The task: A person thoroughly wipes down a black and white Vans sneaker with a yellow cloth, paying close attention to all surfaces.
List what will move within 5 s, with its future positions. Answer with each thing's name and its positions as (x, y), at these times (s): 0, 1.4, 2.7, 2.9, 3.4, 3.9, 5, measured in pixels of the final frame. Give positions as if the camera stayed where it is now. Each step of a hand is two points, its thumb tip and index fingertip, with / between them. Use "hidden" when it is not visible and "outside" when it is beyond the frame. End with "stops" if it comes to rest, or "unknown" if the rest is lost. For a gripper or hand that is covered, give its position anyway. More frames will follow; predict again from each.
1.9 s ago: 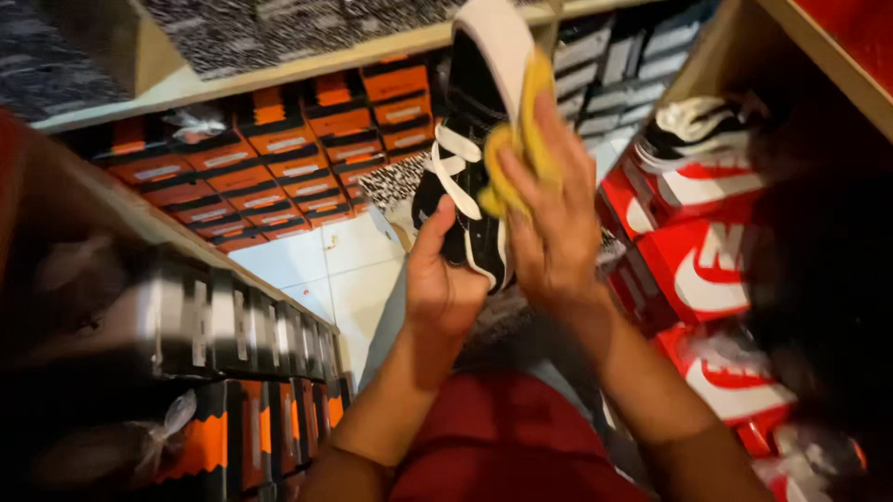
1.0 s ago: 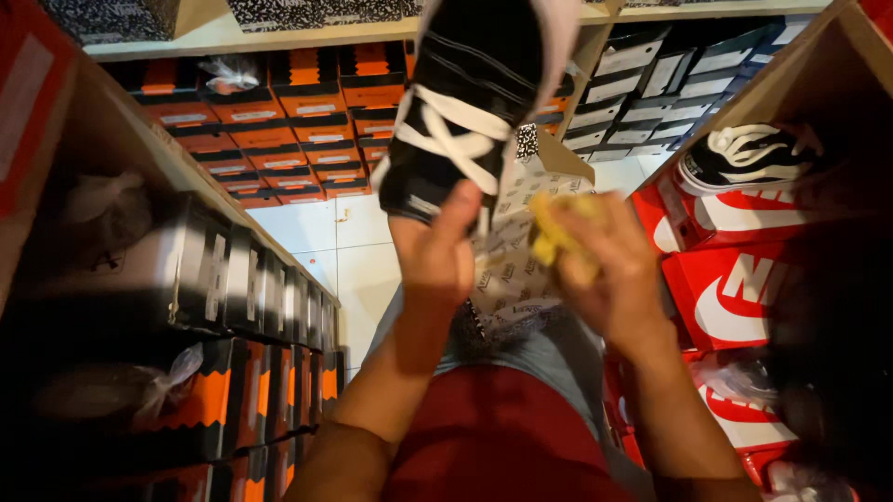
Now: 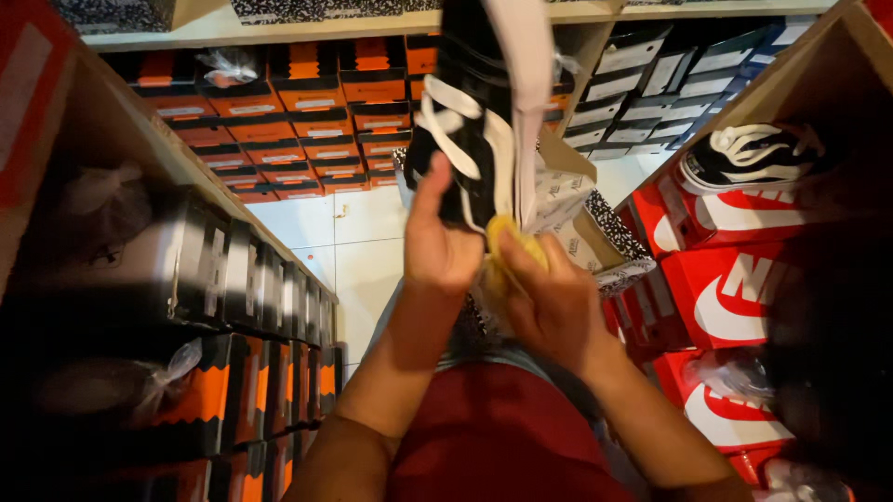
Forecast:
black and white Vans sneaker: (481, 119) (455, 124) (612, 102) (618, 107) (612, 112) (601, 128) (500, 101)
yellow cloth: (511, 251) (559, 204) (580, 266) (583, 275) (595, 284) (636, 255) (580, 228)
left hand: (442, 161)/(468, 149) (400, 150)/(431, 117) (609, 247)/(611, 229) (628, 256)/(602, 242) (629, 287)/(611, 209) (601, 301)/(592, 197) (533, 225)/(524, 208)
right hand: (513, 283)/(504, 242) (566, 244)/(533, 203) (621, 217)/(607, 182) (614, 231)/(603, 189) (624, 232)/(603, 191) (589, 271)/(649, 190) (598, 268)/(564, 195)

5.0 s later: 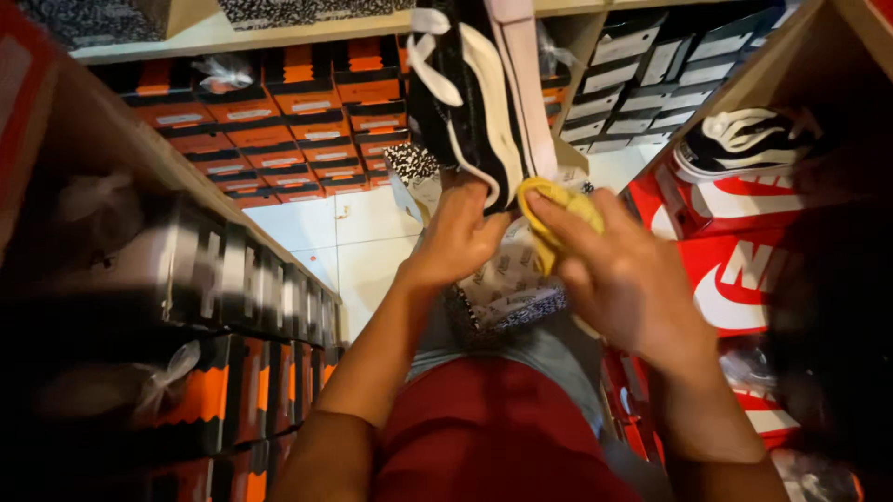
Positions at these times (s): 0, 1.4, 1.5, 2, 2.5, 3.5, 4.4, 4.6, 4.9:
black and white Vans sneaker: (479, 98) (398, 96) (429, 107) (620, 172) (523, 123) (446, 108) (445, 123) (418, 120) (468, 125)
yellow cloth: (558, 220) (551, 208) (593, 172) (642, 253) (556, 218) (499, 191) (534, 130) (570, 189) (590, 198)
left hand: (517, 220)/(508, 204) (493, 202)/(436, 135) (516, 214)/(454, 139) (647, 247)/(611, 199) (496, 122)/(509, 151) (406, 110)/(438, 136) (388, 118)/(416, 103) (321, 118)/(349, 96) (361, 99)/(392, 87)
right hand: (578, 260)/(540, 189) (561, 230)/(547, 192) (557, 222)/(577, 170) (700, 190)/(705, 136) (550, 241)/(553, 197) (498, 224)/(472, 179) (533, 173)/(503, 126) (564, 214)/(539, 174) (543, 237)/(580, 144)

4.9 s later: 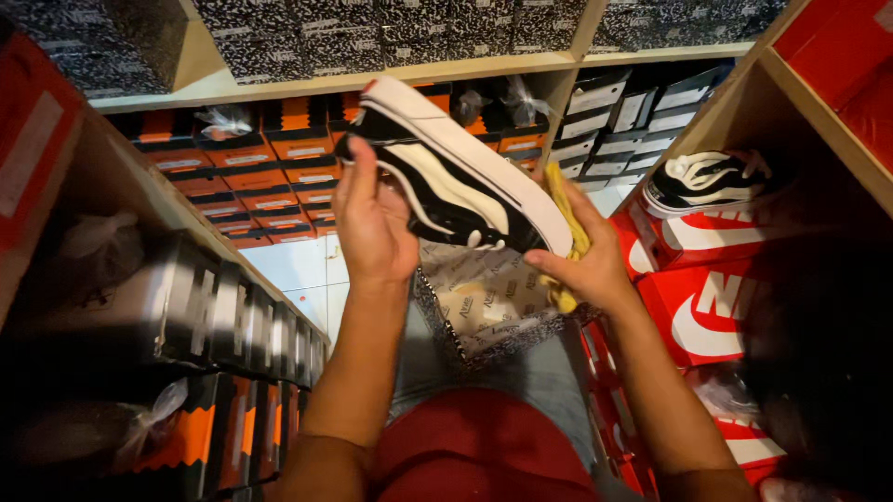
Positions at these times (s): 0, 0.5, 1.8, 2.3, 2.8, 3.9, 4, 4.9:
black and white Vans sneaker: (453, 170) (511, 173) (497, 171) (476, 177) (461, 181) (421, 208) (407, 213) (428, 196)
yellow cloth: (567, 234) (579, 285) (583, 284) (585, 263) (526, 151) (502, 218) (537, 202) (575, 187)
left hand: (358, 149)/(386, 138) (429, 142)/(447, 116) (524, 253)/(503, 193) (494, 244)/(491, 209) (517, 246)/(496, 247) (476, 235)/(470, 229) (472, 227)/(460, 224) (459, 227)/(430, 212)
right hand: (525, 271)/(555, 187) (582, 230)/(572, 194) (562, 255)/(581, 200) (545, 280)/(574, 206) (533, 182)/(498, 155) (515, 250)/(469, 209) (546, 233)/(508, 188) (586, 218)/(553, 173)

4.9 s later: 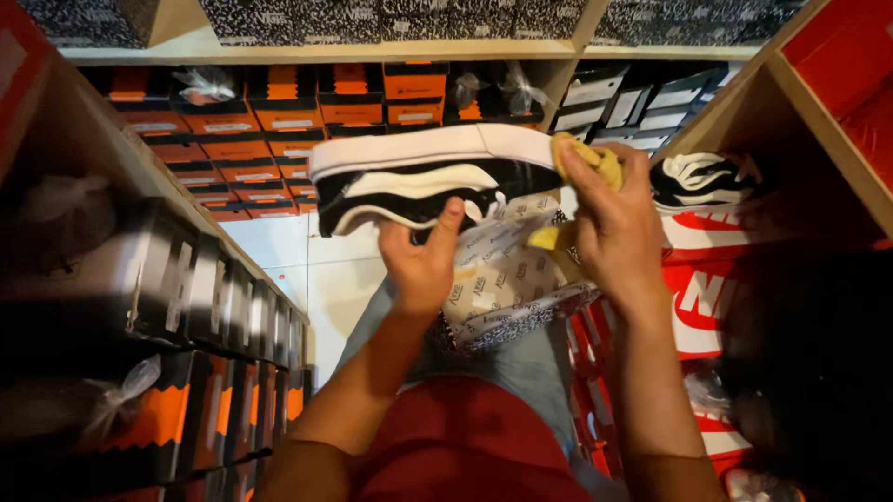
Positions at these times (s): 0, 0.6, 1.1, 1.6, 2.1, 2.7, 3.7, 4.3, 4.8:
black and white Vans sneaker: (433, 174) (509, 163) (543, 199) (550, 197) (567, 208) (607, 211) (612, 220) (568, 203) (563, 196)
yellow cloth: (586, 174) (658, 211) (595, 255) (600, 260) (610, 274) (642, 282) (642, 305) (594, 289) (594, 274)
left hand: (463, 208)/(433, 191) (420, 177)/(450, 160) (524, 231)/(510, 219) (545, 242)/(531, 225) (557, 247)/(550, 246) (553, 291)/(531, 233) (535, 267)/(537, 225) (468, 205)/(486, 168) (542, 246)/(511, 197)
right hand: (593, 207)/(566, 158) (691, 201)/(715, 155) (651, 196)/(655, 152) (676, 205)/(681, 166) (679, 217)/(685, 188) (730, 242)/(738, 212) (708, 282)/(759, 292) (675, 284)/(683, 255) (679, 239)/(709, 221)

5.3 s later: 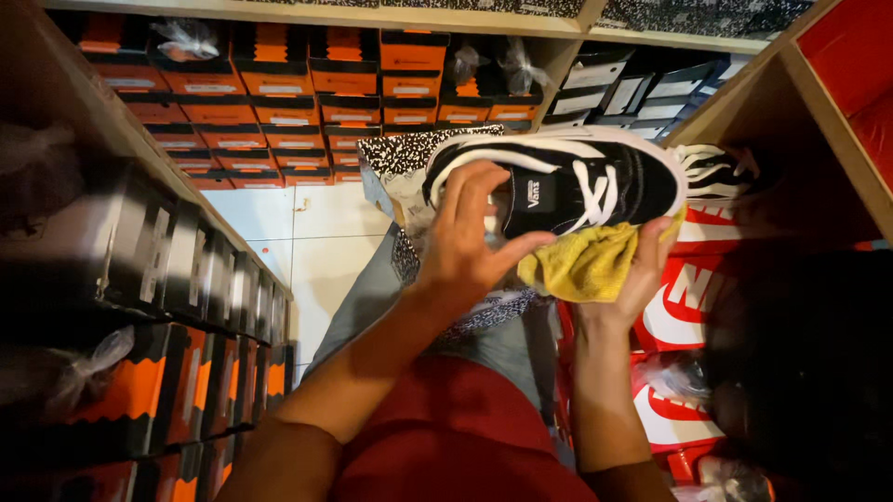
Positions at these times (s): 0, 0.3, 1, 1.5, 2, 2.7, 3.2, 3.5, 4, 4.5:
black and white Vans sneaker: (558, 181) (568, 181) (567, 202) (568, 211) (564, 212) (578, 200) (558, 159) (453, 99) (439, 113) (400, 101)
yellow cloth: (589, 262) (593, 259) (584, 281) (593, 287) (584, 292) (592, 285) (638, 134) (478, 223) (500, 175) (507, 221)
left hand: (553, 244)/(509, 183) (486, 208)/(480, 169) (511, 284)/(515, 174) (457, 272)/(508, 187) (502, 276)/(509, 188) (521, 276)/(507, 182) (527, 225)/(497, 166) (444, 123)/(397, 71) (428, 142)/(393, 95) (392, 125)/(352, 93)
right hand: (669, 220)/(685, 201) (673, 219)/(686, 197) (663, 232)/(679, 204) (677, 236)/(699, 211) (665, 244)/(687, 214) (686, 238)/(720, 213) (604, 189)/(644, 126) (495, 259)/(476, 229) (489, 209)/(490, 168) (518, 242)/(500, 212)

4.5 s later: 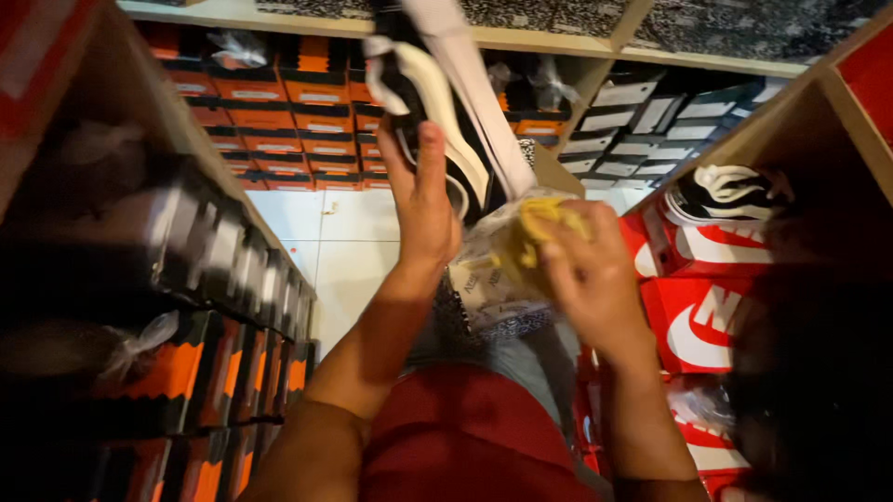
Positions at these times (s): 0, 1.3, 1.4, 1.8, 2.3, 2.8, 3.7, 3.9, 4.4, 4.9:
black and white Vans sneaker: (446, 112) (496, 143) (502, 155) (569, 168) (595, 214) (577, 244) (549, 236) (541, 245) (525, 258) (521, 263)
yellow cloth: (541, 230) (760, 235) (774, 260) (736, 278) (714, 292) stops
left hand: (438, 134)/(401, 103) (492, 189)/(457, 127) (497, 195)/(452, 125) (543, 237)/(507, 143) (554, 274)/(546, 197) (535, 265)/(561, 227) (502, 297)/(501, 210) (489, 302)/(494, 225) (478, 307)/(479, 252) (470, 300)/(470, 269)
right hand: (552, 250)/(536, 221) (773, 227)/(799, 225) (778, 250)/(812, 247) (723, 267)/(784, 279) (743, 277)/(758, 272) (630, 230)/(629, 220) (620, 217)/(613, 205) (611, 224)/(604, 212) (584, 236)/(577, 225) (572, 276)/(562, 224)

